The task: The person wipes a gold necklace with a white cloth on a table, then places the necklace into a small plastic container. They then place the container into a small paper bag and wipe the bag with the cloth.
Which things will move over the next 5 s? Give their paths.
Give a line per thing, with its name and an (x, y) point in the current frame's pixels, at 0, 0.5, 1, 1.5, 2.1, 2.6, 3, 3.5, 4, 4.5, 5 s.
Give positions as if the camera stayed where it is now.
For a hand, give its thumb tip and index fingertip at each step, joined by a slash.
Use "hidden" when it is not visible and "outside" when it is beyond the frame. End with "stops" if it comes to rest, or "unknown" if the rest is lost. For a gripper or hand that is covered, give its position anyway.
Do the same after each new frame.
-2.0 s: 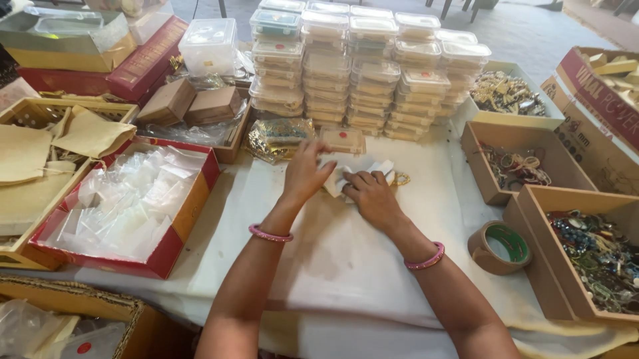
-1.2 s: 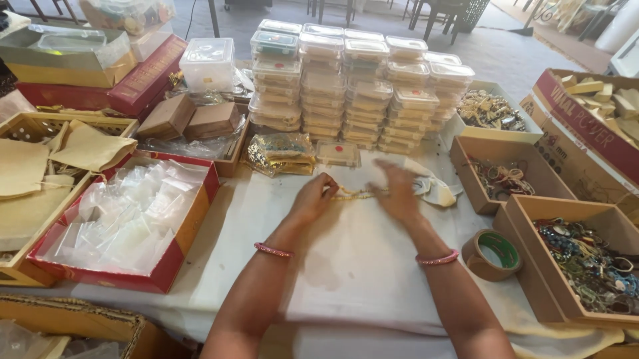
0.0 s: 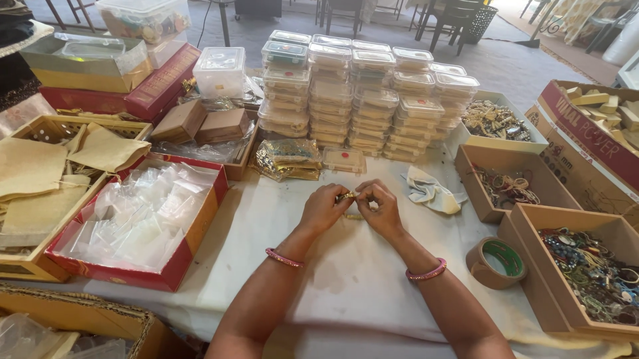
gold necklace: (349, 201) (342, 196) (347, 202) (348, 203) (336, 190) (342, 202) (346, 198) (344, 196) (334, 193) (335, 205) (339, 198)
left hand: (352, 200)/(347, 197) (339, 183)/(345, 178) (348, 204)/(346, 197) (345, 195)/(350, 196) (339, 189)/(341, 189) (343, 191)/(346, 198) (347, 199)/(349, 200) (337, 189)/(341, 192) (336, 194)/(337, 199) (336, 196)/(338, 197) (340, 196)/(335, 190)
right hand: (358, 200)/(361, 198) (354, 208)/(353, 203) (356, 201)/(355, 199) (358, 197)/(365, 192) (342, 210)/(341, 204) (348, 198)/(353, 196) (355, 194)/(358, 190) (355, 197)/(360, 192) (341, 210)/(337, 206) (340, 205)/(332, 187) (349, 196)/(345, 189)

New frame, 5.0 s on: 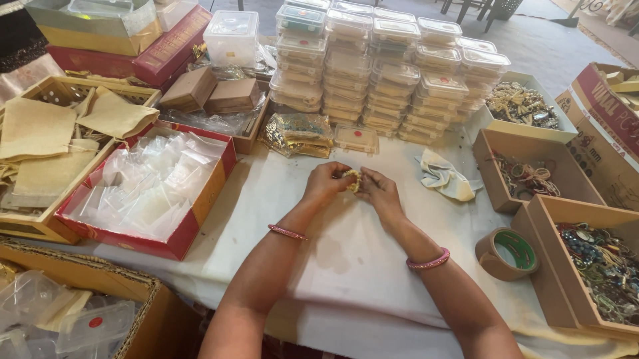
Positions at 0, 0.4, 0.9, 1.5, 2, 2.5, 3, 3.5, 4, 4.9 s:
gold necklace: (352, 181) (361, 186) (367, 191) (373, 189) (366, 185) (366, 186) (364, 187) (365, 188) (366, 187) (360, 193)
small clear plastic bag: hidden hidden hidden hidden hidden hidden hidden hidden (122, 161) (361, 164)
left hand: (354, 178)/(349, 171) (359, 190)/(365, 172) (375, 212)/(368, 168) (376, 208)/(373, 167) (352, 160)/(342, 130) (157, 153)/(155, 152) (126, 172)/(127, 169) (121, 164)/(114, 162) (107, 104)/(102, 109) (347, 165)/(350, 156)
right hand: (364, 179)/(360, 171) (382, 171)/(360, 176) (387, 170)/(362, 176) (389, 166)/(365, 172) (387, 165)/(365, 171) (372, 171)/(364, 175) (372, 171)/(362, 174) (373, 172)/(362, 175) (375, 172)/(364, 174) (365, 178)/(358, 177)

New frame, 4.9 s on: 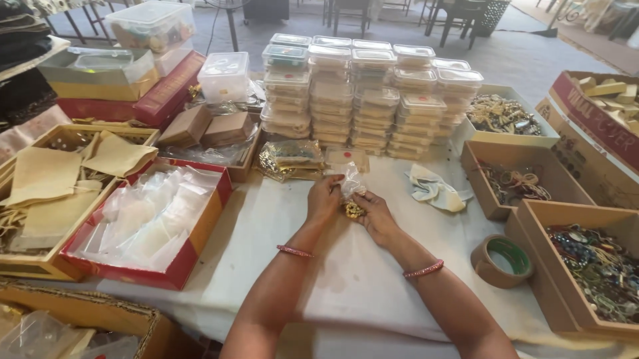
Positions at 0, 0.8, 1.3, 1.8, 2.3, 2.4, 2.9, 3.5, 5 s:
gold necklace: (352, 209) (352, 213) (364, 219) (367, 219) (372, 195) (371, 195) (360, 201) hidden (354, 211)
white cloth: (436, 189) (436, 189) (436, 189) (436, 189) (436, 189) (436, 189) (436, 189) (436, 189) (393, 171)
small clear plastic bag: (351, 182) (346, 191) (353, 208) (352, 210) (353, 203) (354, 203) (351, 207) (334, 186) (352, 207)
left hand: (338, 184)/(340, 175) (344, 189)/(346, 179) (362, 245)/(364, 188) (361, 236)/(361, 193) (364, 217)/(358, 192) (367, 218)/(360, 193) (361, 217)/(360, 192) (351, 196)/(342, 170) (339, 195)/(341, 199)
right hand: (356, 195)/(350, 195) (355, 196)/(352, 200) (358, 204)/(355, 206) (359, 205)/(357, 209) (373, 180)/(367, 176) (372, 187)/(362, 177) (359, 209)/(356, 190) (373, 180)/(376, 176) (394, 192)/(382, 181)

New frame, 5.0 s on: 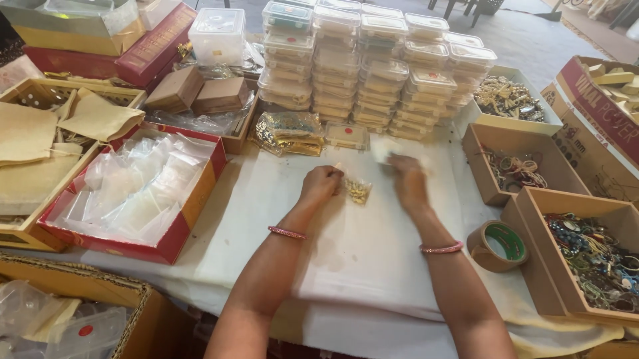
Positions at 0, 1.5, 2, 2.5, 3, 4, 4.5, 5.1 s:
gold necklace: (356, 191) (337, 197) (337, 197) (337, 197) (345, 189) (359, 175) (359, 192) (366, 196)
white cloth: (397, 152) (408, 182) (428, 175) stops
small clear plastic bag: (354, 187) (332, 196) (332, 196) (332, 196) (347, 186) (364, 173) (367, 193) (369, 193)
small tan paper bag: (23, 133) (23, 133) (23, 133) (5, 135) (266, 112) (307, 176) (306, 175) (316, 175)
left hand: (340, 174)/(342, 178) (326, 173)/(312, 161) (94, 128)/(82, 109) (24, 147)/(12, 159) (287, 126)/(295, 123) (347, 184)/(346, 172) (346, 180)/(349, 174) (355, 186)/(358, 174)
right hand: (397, 174)/(386, 162) (390, 185)/(386, 180) (378, 186)/(374, 179) (375, 183)/(370, 174) (358, 196)/(350, 194) (384, 166)/(376, 165) (363, 185)/(363, 183) (362, 183)/(362, 181)

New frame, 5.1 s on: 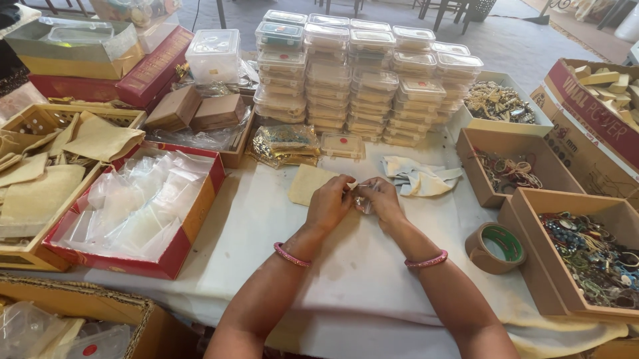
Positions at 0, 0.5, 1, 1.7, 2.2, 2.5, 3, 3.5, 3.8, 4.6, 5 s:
white cloth: (420, 177) (420, 177) (420, 177) (420, 177) (420, 177) (420, 177) (420, 177) (420, 177) (420, 175) (343, 167) (360, 166)
small clear plastic bag: (363, 199) (343, 196) (357, 174) (350, 162) (367, 145) (364, 152) hidden hidden hidden hidden hidden
small tan paper bag: (312, 184) (308, 173) (346, 182) (343, 185) (351, 179) (355, 177) (360, 177) (363, 185) (366, 151) (332, 189) (339, 179)
left hand: (350, 193)/(352, 182) (334, 177)/(337, 163) (355, 193)/(349, 158) (349, 183)/(334, 150) (358, 169)/(355, 148) (359, 177)/(361, 149) (374, 162)/(357, 157) (375, 170)/(362, 164) (367, 142)/(360, 142) (327, 175)/(328, 186) (329, 176)/(327, 188)
right hand: (357, 190)/(357, 188) (349, 204)/(343, 177) (365, 178)/(373, 156) (352, 169)/(359, 158) (375, 170)/(373, 153) (375, 168)/(375, 151) (373, 157)/(379, 159) (387, 139)/(384, 154) (389, 165)/(403, 157) (347, 193)/(343, 183) (367, 182)/(364, 179)

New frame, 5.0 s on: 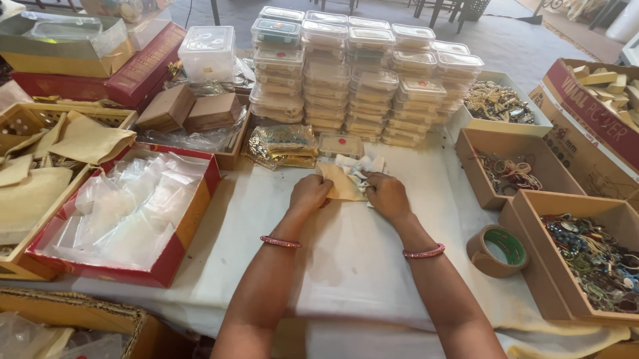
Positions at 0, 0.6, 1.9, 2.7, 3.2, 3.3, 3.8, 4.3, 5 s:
white cloth: (361, 171) (349, 177) (395, 151) (384, 190) (352, 175) (357, 174) (346, 176) (358, 202) (353, 174)
small tan paper bag: (339, 183) (322, 192) (345, 194) (345, 196) (330, 202) (336, 200) (336, 199) (330, 191) (333, 199)
left hand: (329, 181)/(327, 193) (320, 182)/(322, 183) (320, 168)/(315, 168) (320, 178)/(315, 179) (321, 179)/(317, 179) (320, 180)/(316, 180) (319, 177)/(316, 179) (319, 176)/(315, 175) (323, 184)/(318, 177)
right hand: (369, 187)/(365, 183) (352, 200)/(337, 188) (407, 171)/(399, 156) (387, 196)/(379, 197) (337, 197)/(340, 186) (346, 190)/(349, 184) (348, 193)/(346, 179) (372, 207)/(361, 208) (339, 193)/(342, 183)

